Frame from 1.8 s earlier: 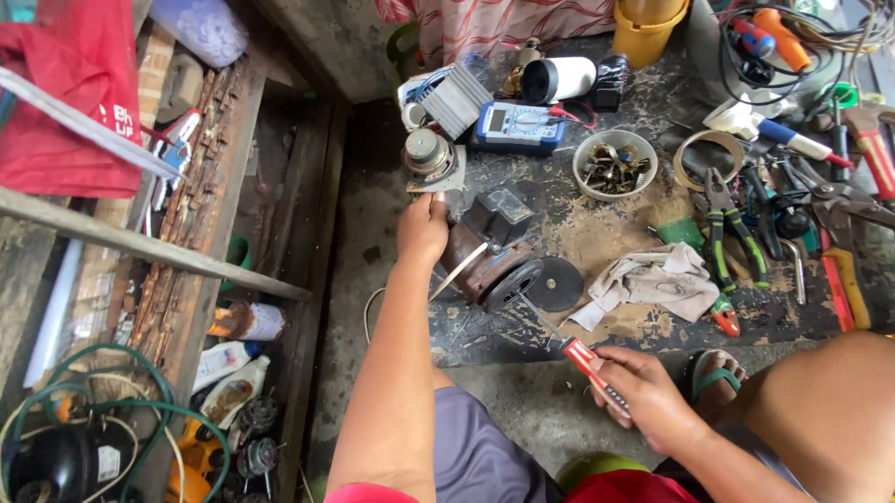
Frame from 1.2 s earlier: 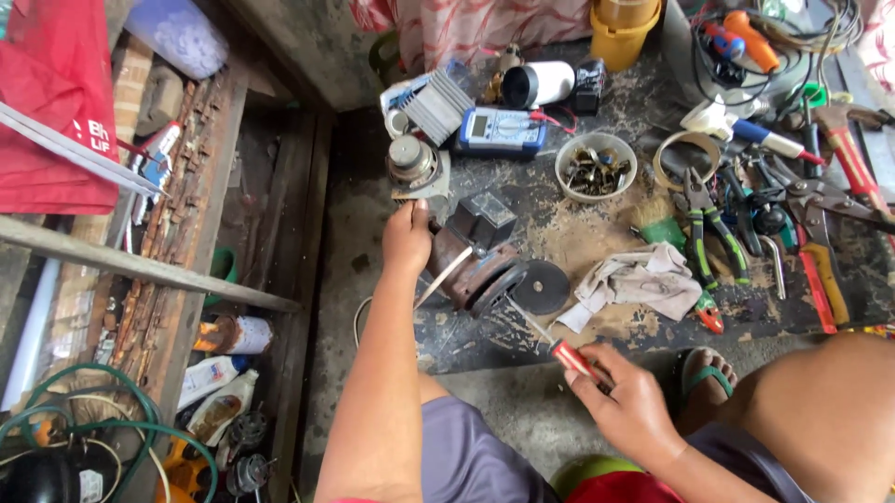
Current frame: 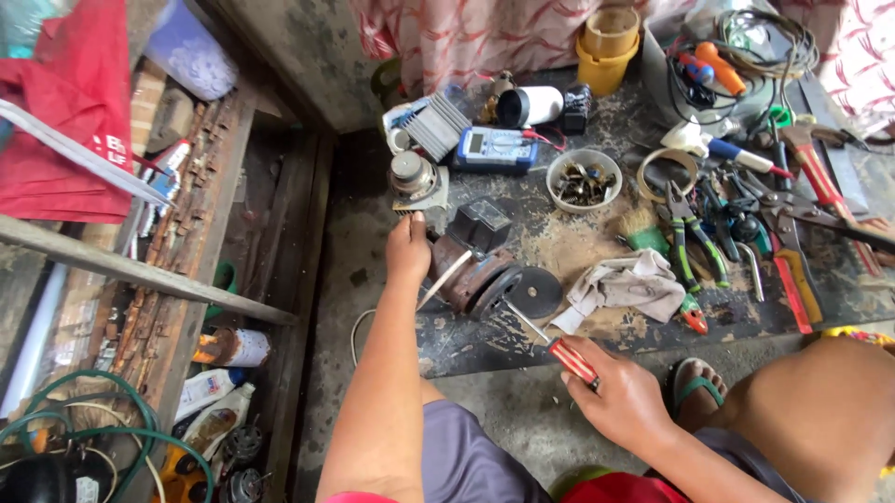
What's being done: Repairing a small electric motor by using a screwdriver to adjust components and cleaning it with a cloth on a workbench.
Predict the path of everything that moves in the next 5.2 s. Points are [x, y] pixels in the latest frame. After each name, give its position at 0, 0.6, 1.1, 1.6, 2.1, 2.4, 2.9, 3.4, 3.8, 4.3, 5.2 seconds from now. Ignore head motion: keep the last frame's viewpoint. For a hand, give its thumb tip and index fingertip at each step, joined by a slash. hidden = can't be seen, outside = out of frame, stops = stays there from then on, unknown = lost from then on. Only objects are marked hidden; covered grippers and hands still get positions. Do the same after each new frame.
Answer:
red-handled screwdriver: [562, 352] [570, 348] [508, 300] [512, 293] [554, 298] [574, 276] [595, 217] [599, 239] stops
left hand: [417, 213]/[425, 236] [417, 213]/[428, 232] [414, 219]/[425, 223] [424, 217]/[427, 222] [393, 217]/[401, 219] [395, 224]/[403, 233] [421, 233]/[414, 238] [430, 233]/[407, 239] [429, 227]/[397, 229] stops
right hand: [569, 375]/[564, 339] [575, 366]/[574, 334] [465, 315]/[525, 253] [473, 307]/[524, 265] [524, 300]/[539, 254] [550, 290]/[568, 250] [594, 265]/[590, 225] [508, 292]/[523, 262] [538, 313]/[535, 291] [535, 317]/[533, 262] [518, 332]/[503, 277]

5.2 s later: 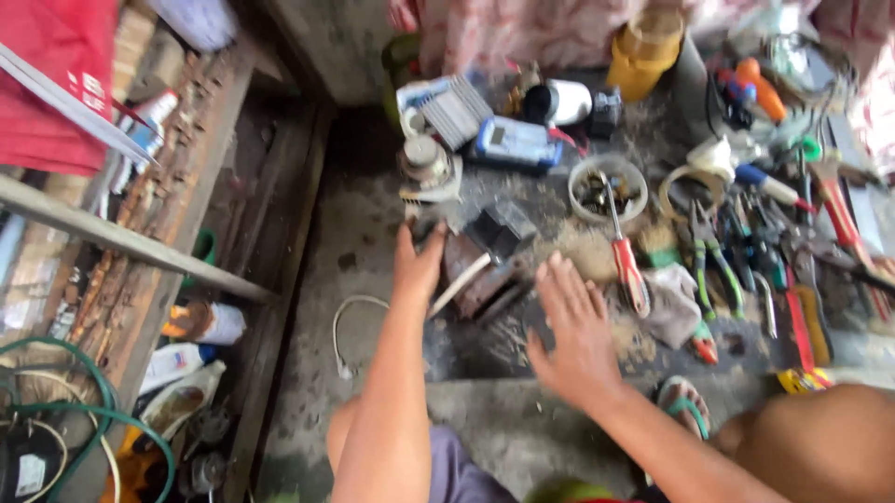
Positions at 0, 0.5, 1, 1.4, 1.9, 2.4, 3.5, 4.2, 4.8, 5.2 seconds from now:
red-handled screwdriver: [624, 256] [624, 256] [624, 256] [624, 256] [624, 256] [624, 256] [624, 245] [735, 217] stops
small rusty electric motor: [481, 261] [482, 256] [483, 258] [481, 255] [484, 258] [479, 255] [479, 255] [479, 255] [479, 255] [474, 242]
crumpled grey rag: [668, 305] [668, 305] [668, 305] [668, 305] [668, 305] [668, 305] [668, 305] [691, 297] [743, 275] [743, 275]
left hand: [446, 219]/[413, 217] [447, 217]/[424, 214] [444, 219]/[408, 210] [408, 210]/[399, 211] [403, 217]/[397, 217] [320, 297]/[318, 283] [380, 439]/[376, 409] [460, 423]/[458, 393] [540, 326]/[445, 297] [478, 302]/[446, 276]
right hand: [530, 339]/[524, 281] [491, 310]/[508, 280] [540, 309]/[551, 258] [571, 318]/[578, 267] [559, 341]/[553, 297] [667, 324]/[658, 286] [627, 269]/[631, 228] [674, 282]/[666, 254] [584, 274]/[587, 225] [495, 272]/[501, 205]

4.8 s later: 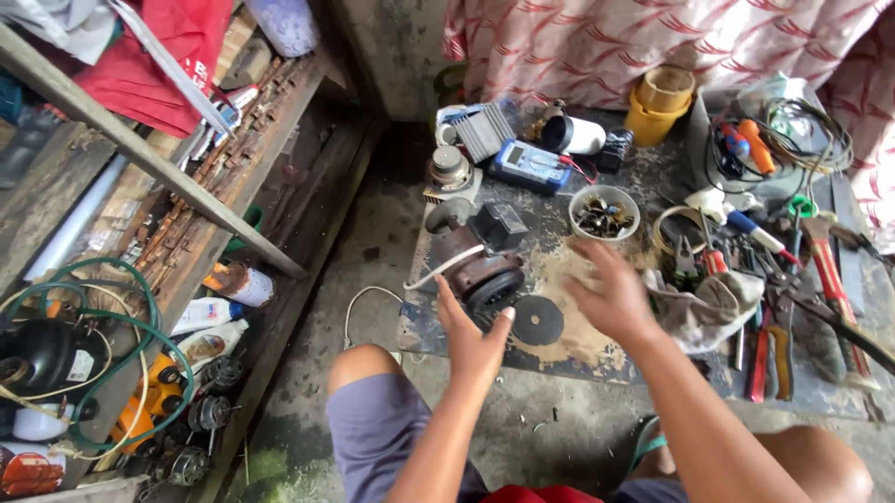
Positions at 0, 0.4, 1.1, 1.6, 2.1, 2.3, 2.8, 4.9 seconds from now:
black cutting disc: [536, 320] [536, 320] [533, 317] [584, 271] [516, 218] stops
left hand: [514, 315]/[440, 278] [468, 289]/[446, 264] [440, 260]/[402, 228] [441, 275]/[410, 234] [438, 272]/[415, 237] [428, 270]/[413, 245] [409, 333]/[414, 308] outside
right hand: [562, 281]/[571, 239] [487, 267]/[502, 213] [519, 336]/[534, 292] [566, 293]/[591, 254] [560, 239]/[570, 211] [618, 297]/[644, 241] [727, 286]/[709, 292] unknown

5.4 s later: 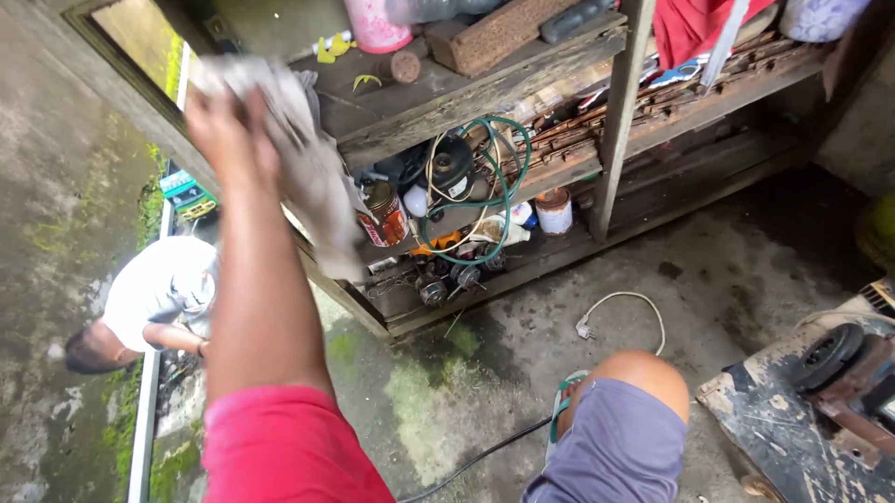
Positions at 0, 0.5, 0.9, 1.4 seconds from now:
long off-white cloth: [294, 154] [378, 140] outside outside
left hand: [219, 89]/[196, 86] [313, 142]/[312, 100] [859, 444]/[860, 396] outside

